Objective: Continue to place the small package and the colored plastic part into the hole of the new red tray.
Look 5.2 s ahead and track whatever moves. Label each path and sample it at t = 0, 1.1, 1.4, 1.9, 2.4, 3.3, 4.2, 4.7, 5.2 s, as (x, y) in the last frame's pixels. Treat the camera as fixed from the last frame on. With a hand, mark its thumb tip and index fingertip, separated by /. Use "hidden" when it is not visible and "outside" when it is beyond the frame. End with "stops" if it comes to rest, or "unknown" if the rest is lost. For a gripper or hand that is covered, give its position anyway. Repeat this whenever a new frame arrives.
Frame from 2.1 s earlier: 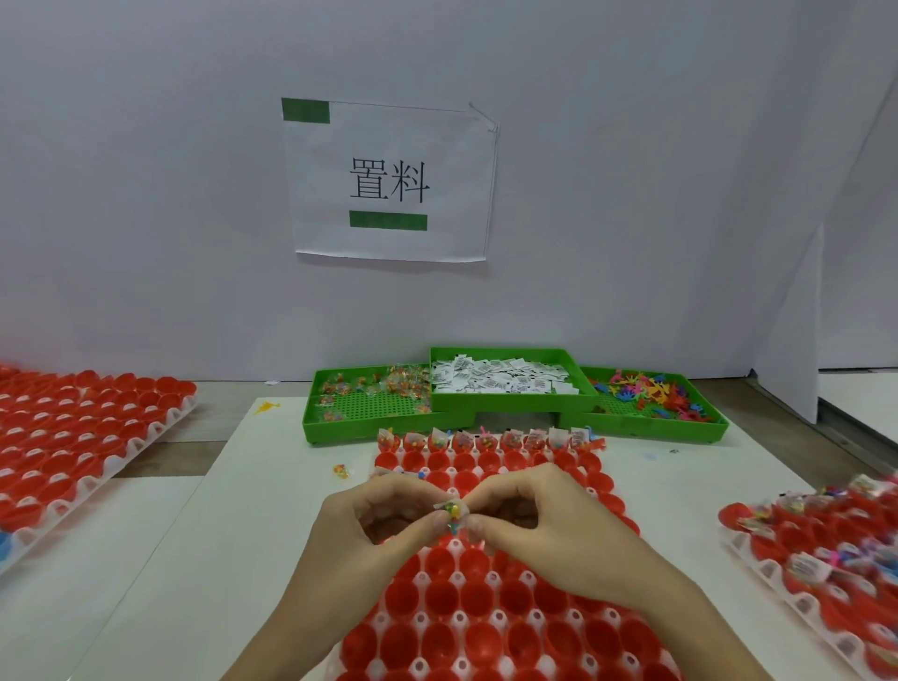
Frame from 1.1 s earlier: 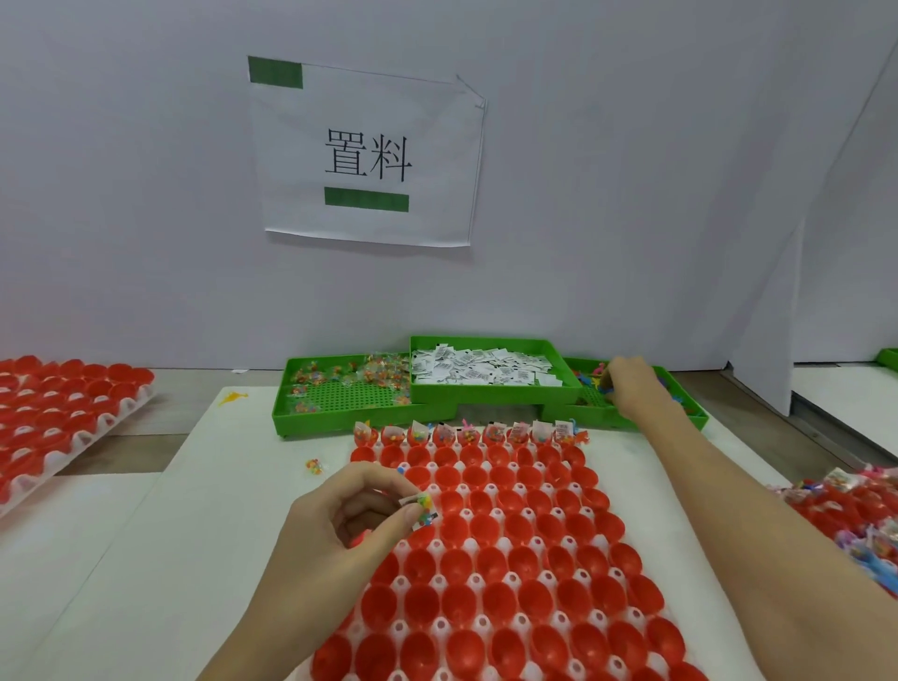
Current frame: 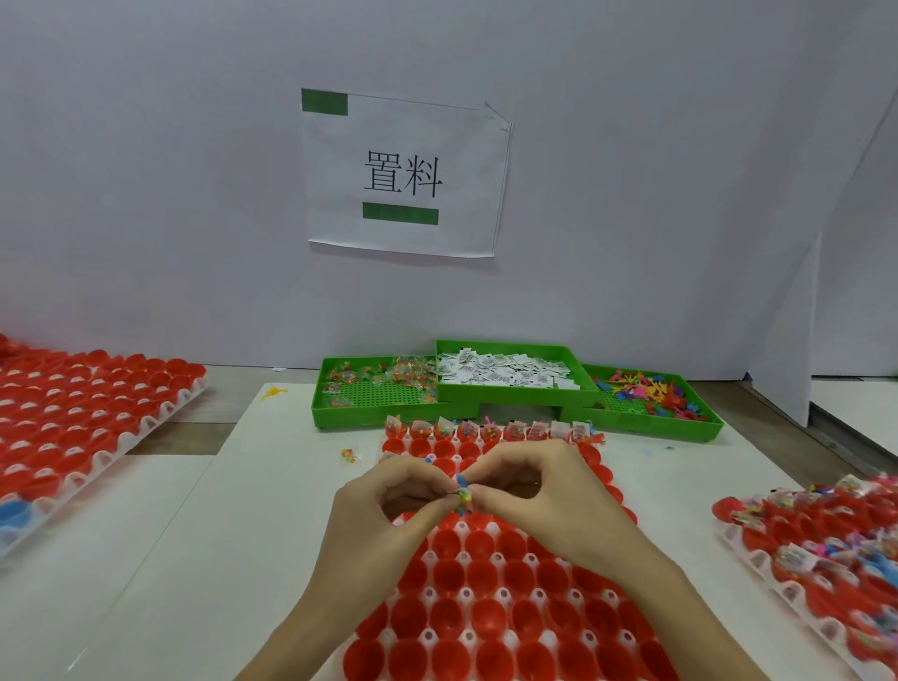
small clear packet with white paper slip: (463, 500) (445, 456) (439, 465) (438, 464) (446, 463) stops
small clear packet: hidden hidden hidden hidden hidden hidden (324, 391) (371, 403) (432, 473)
left hand: (455, 502)/(454, 490) (464, 532)/(464, 507) (465, 537)/(460, 516) (465, 536)/(461, 513) (460, 541)/(466, 481) (344, 393)/(349, 390) (328, 412)/(341, 410) (360, 396)/(366, 392) (425, 481)/(423, 465)
right hand: (470, 487)/(460, 487) (443, 455)/(442, 448) (438, 464)/(436, 457) (448, 462)/(442, 462) (510, 419)/(499, 425) (565, 422)/(550, 424) (578, 421)/(561, 424) (578, 423)/(562, 425) (566, 420)/(552, 420)

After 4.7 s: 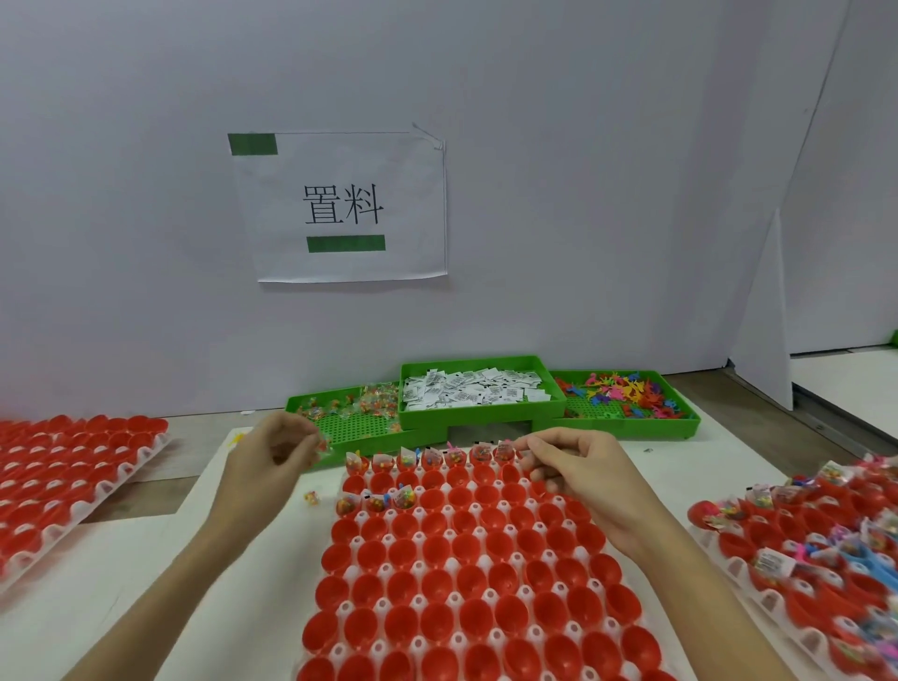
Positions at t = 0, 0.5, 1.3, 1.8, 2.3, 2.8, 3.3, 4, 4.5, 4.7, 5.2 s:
small clear packet: (321, 444) (369, 518) (375, 523) (379, 523) (363, 521) (385, 533) (395, 548) (385, 537) (384, 541) (385, 542) (400, 550)
white paper slip: hidden hidden hidden (468, 396) (479, 384) (408, 502) (400, 545) (393, 541) (390, 543) (392, 540) (401, 551)
yellow plastic part: hidden hidden hidden hidden hidden hidden hidden hidden (575, 395) (573, 371) (403, 536)
left hand: (310, 438)/(314, 433) (363, 527)/(359, 510) (374, 532)/(374, 516) (373, 531)/(374, 521) (362, 523)/(361, 515) (381, 535)/(381, 522) (391, 545)/(389, 516) (381, 543)/(389, 525) (380, 542)/(386, 523) (384, 543)/(382, 517) (389, 548)/(393, 529)
right hand: (532, 441)/(514, 447) (518, 440)/(502, 443) (457, 405)/(468, 405) (458, 406)/(470, 401) (473, 386)/(480, 381) (416, 502)/(408, 490) (443, 507)/(425, 512) (575, 410)/(578, 404) (578, 395)/(582, 394) (574, 373)/(576, 370) (409, 537)/(395, 538)

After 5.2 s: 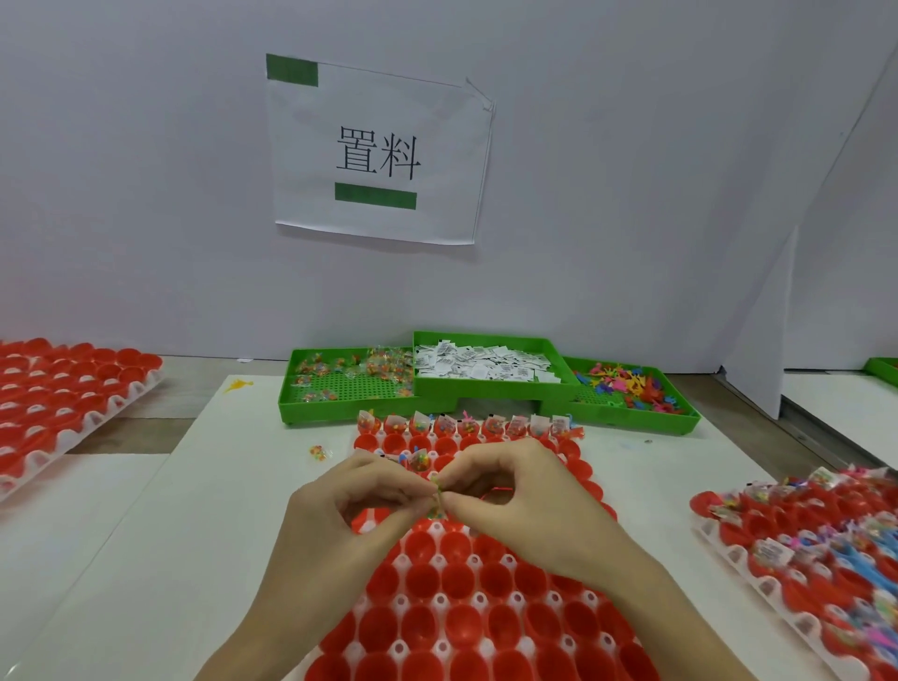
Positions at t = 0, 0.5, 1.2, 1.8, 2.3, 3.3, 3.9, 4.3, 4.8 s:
small clear packet: (438, 507) (469, 477) (444, 466) stops
white paper slip: (438, 508) (466, 472) (453, 465) stops
yellow plastic part: (438, 494) (469, 479) hidden hidden hidden hidden hidden hidden hidden
small clear packet: hidden hidden hidden hidden hidden hidden (329, 373) (368, 433) (409, 474)
left hand: (428, 504)/(434, 485) (450, 523)/(458, 504) (468, 559)/(474, 500) (473, 559)/(476, 515) (475, 565)/(475, 494) (338, 377)/(345, 378) (325, 393)/(326, 384) (371, 451)/(367, 430) (412, 487)/(412, 463)
right hand: (444, 496)/(430, 495) (469, 478)/(471, 468) (436, 466)/(444, 464) (438, 457)/(444, 458) (446, 452)/(451, 449) (540, 428)/(525, 448) (549, 423)/(535, 442) (547, 428)/(532, 444) (531, 389)/(513, 380)

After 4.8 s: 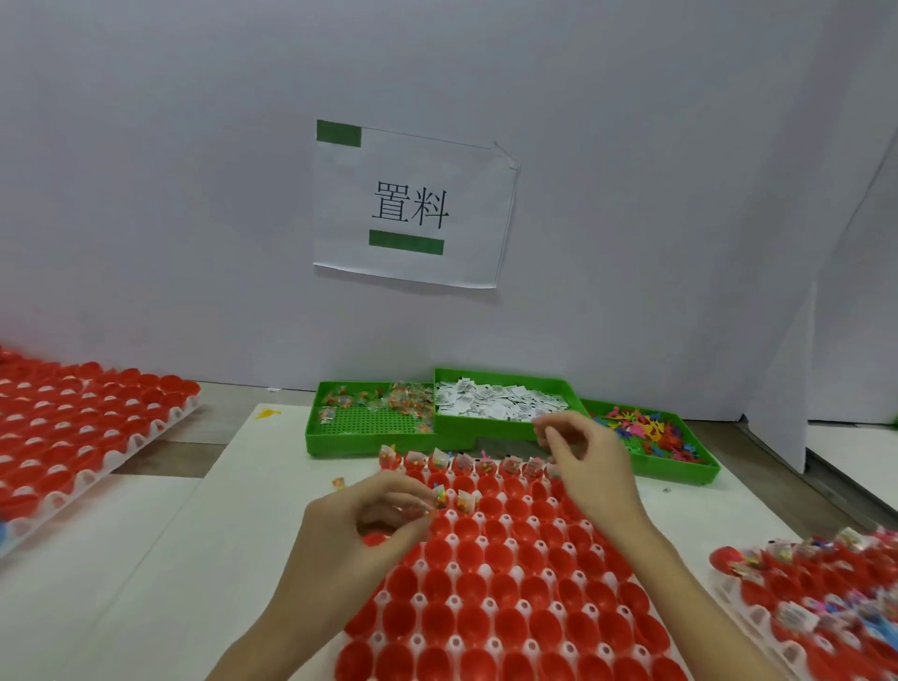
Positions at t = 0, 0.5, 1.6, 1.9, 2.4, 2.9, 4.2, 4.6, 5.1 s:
small clear packet: (431, 513) (442, 521) (444, 517) (462, 539) (451, 544) (454, 542) (454, 547) (462, 546) (472, 558)
white paper slip: hidden (504, 410) (500, 466) (470, 532) (446, 539) (447, 536) (448, 540) (453, 538) (468, 556)
purple plastic part: hidden hidden hidden hidden hidden hidden (597, 417) (469, 521) (478, 549)
left hand: (433, 526)/(435, 503) (437, 522)/(441, 511) (445, 523)/(436, 490) (466, 547)/(459, 524) (458, 550)/(458, 528) (455, 550)/(457, 528) (456, 548)/(457, 529) (466, 551)/(466, 523) (475, 569)/(471, 540)
right hand: (549, 433)/(531, 423) (496, 416)/(503, 412) (497, 467)/(499, 475) (468, 542)/(462, 543) (528, 484)/(502, 474) (628, 422)/(617, 417) (605, 424)/(592, 409) (466, 531)/(465, 525) (480, 563)/(476, 546)

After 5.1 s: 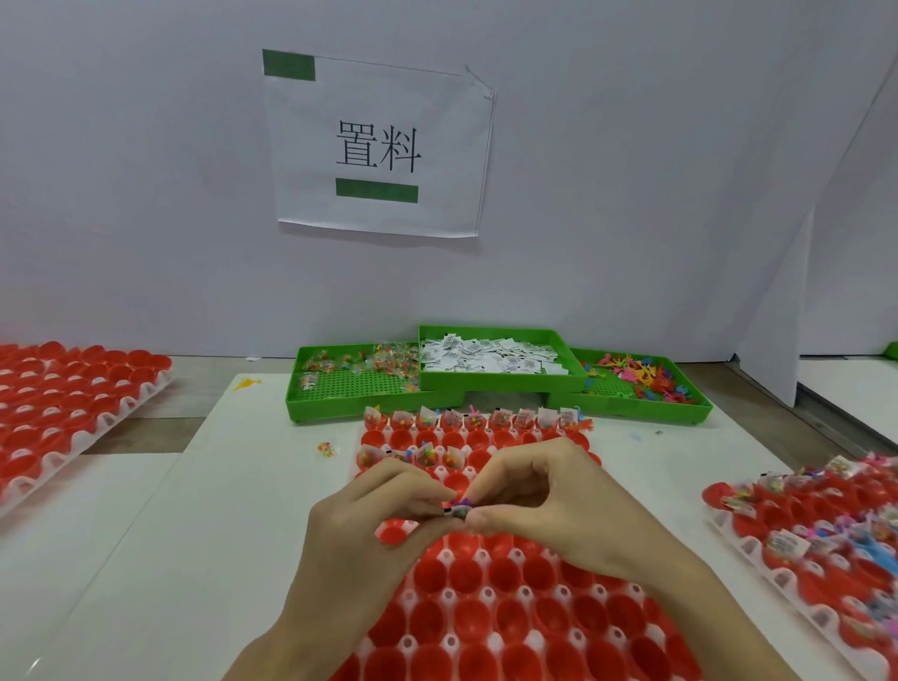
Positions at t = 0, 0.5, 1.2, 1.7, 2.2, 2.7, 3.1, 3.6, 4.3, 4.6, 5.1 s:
small clear packet: (459, 513) (502, 440) (480, 459) stops
white paper slip: (455, 511) (499, 439) (478, 459) stops
purple plastic part: (464, 503) (506, 425) (475, 454) (475, 455) (484, 458) stops
small clear packet: hidden hidden hidden hidden hidden hidden (378, 366) (346, 375) (411, 476) stops
left hand: (462, 523)/(456, 494) (488, 543)/(488, 520) (487, 550)/(493, 519) (481, 549)/(492, 511) (445, 504)/(465, 501) (327, 370)/(325, 363) (371, 373)/(380, 368) (334, 378)/(346, 368) (407, 488)/(410, 479) stops
right hand: (467, 517)/(463, 500) (503, 434)/(500, 429) (478, 459)/(476, 450) (478, 456)/(477, 451) (552, 420)/(537, 429) (540, 423)/(524, 434) (551, 420)/(536, 430) (553, 421)/(538, 433) (497, 364)/(480, 357) (468, 363)/(451, 353) (476, 353)/(481, 360)

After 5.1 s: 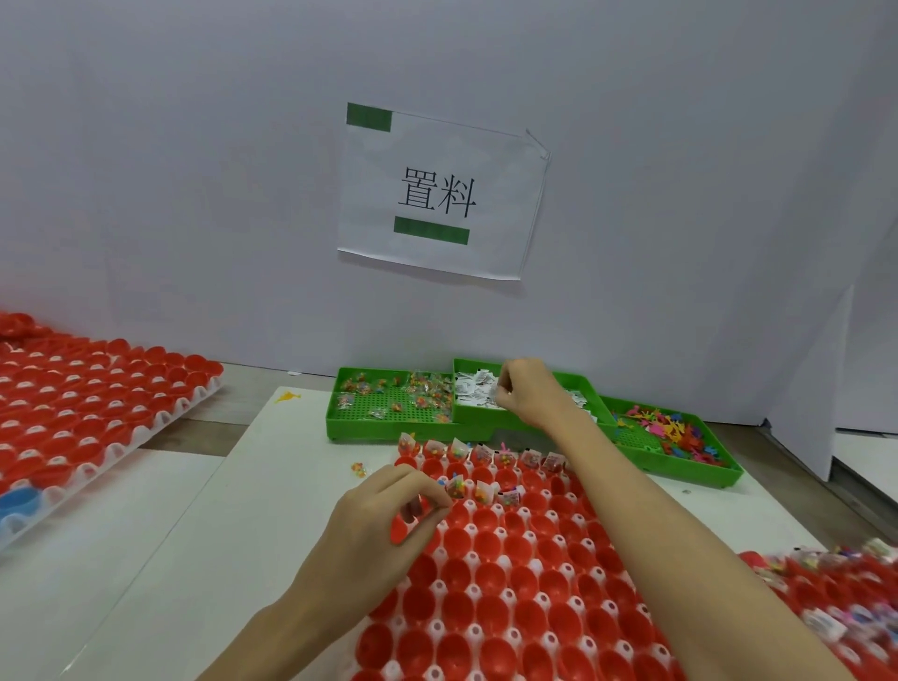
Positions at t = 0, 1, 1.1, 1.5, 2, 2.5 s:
small clear packet: (448, 507) (476, 518) (480, 528) (471, 523) (465, 523) (477, 532)
white paper slip: (500, 395) (477, 529) (479, 538) (471, 523) (462, 521) (475, 528)
small colored plastic part: hidden hidden hidden hidden (651, 425) (614, 412)
left hand: (444, 515)/(451, 508) (470, 526)/(474, 503) (477, 536)/(478, 512) (471, 534)/(478, 507) (467, 531)/(469, 512) (478, 537)/(480, 500)
right hand: (510, 392)/(514, 398) (490, 497)/(481, 483) (491, 498)/(484, 486) (617, 412)/(603, 407) (662, 440)/(660, 441) (612, 414)/(613, 409)

